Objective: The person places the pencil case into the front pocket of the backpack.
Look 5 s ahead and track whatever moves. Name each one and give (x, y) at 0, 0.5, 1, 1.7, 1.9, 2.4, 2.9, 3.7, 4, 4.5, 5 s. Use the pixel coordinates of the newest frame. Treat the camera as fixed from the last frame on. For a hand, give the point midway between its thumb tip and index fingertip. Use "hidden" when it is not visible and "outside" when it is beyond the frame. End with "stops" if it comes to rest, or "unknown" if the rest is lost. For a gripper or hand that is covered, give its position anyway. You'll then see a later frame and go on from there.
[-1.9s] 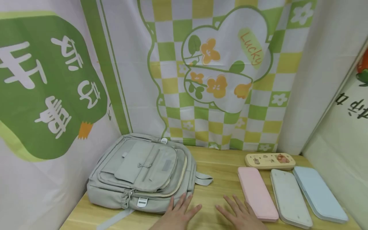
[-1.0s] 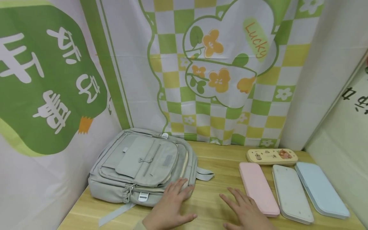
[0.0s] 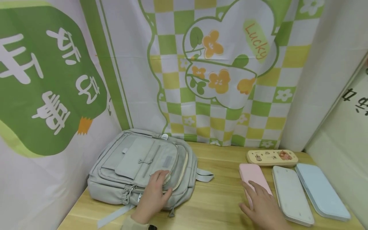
pink pencil case: (257, 185) (257, 185) (256, 186) (256, 186) (256, 186) (256, 186) (256, 184) (254, 183) (252, 181) (242, 171) (220, 162)
left hand: (173, 179) (166, 176) (168, 175) (168, 176) (166, 172) (160, 168) (155, 163) (154, 163) (154, 163) (153, 162) (150, 161)
right hand: (241, 192) (253, 189) (258, 194) (258, 196) (258, 197) (259, 196) (259, 196) (260, 193) (260, 188) (253, 180) (231, 169)

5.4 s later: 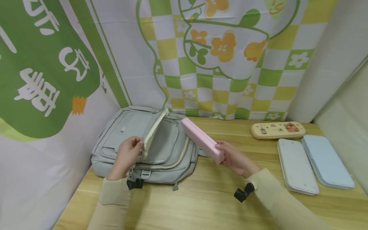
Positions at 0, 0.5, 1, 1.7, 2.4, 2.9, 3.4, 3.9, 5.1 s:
pink pencil case: (202, 140) (182, 140) (175, 142) (171, 143) (169, 143) (161, 141) (157, 141) stops
right hand: (216, 144) (197, 144) (186, 143) (188, 143) (191, 141) (179, 136) (170, 135) (166, 134) (215, 142)

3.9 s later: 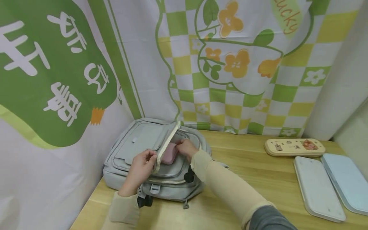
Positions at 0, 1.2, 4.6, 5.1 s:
right hand: (178, 145) (228, 156) (331, 200) (337, 202)

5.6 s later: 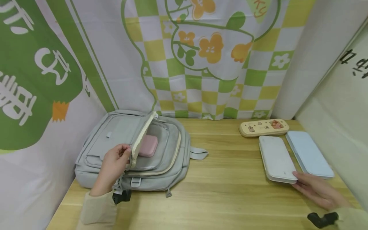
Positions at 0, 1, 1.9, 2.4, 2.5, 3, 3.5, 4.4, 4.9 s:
white pencil case: (268, 155) (230, 144) (187, 145) (177, 136) (175, 135) (170, 132) (162, 136) (160, 136) (158, 139)

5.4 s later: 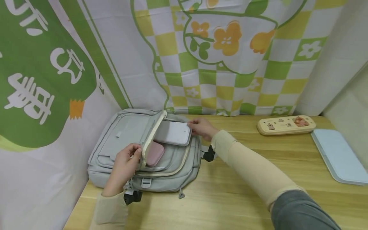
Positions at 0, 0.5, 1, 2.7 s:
white pencil case: (171, 133) (171, 133) (167, 134) (162, 134)
left hand: (145, 148) (151, 149) (152, 150) (140, 147)
right hand: (190, 125) (184, 125) (177, 125) (229, 135)

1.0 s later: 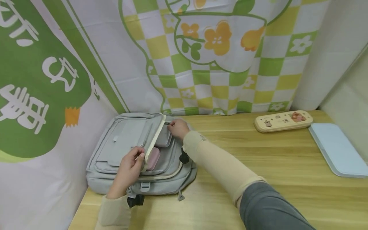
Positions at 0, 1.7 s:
left hand: (148, 153) (136, 151)
right hand: (173, 126) (225, 135)

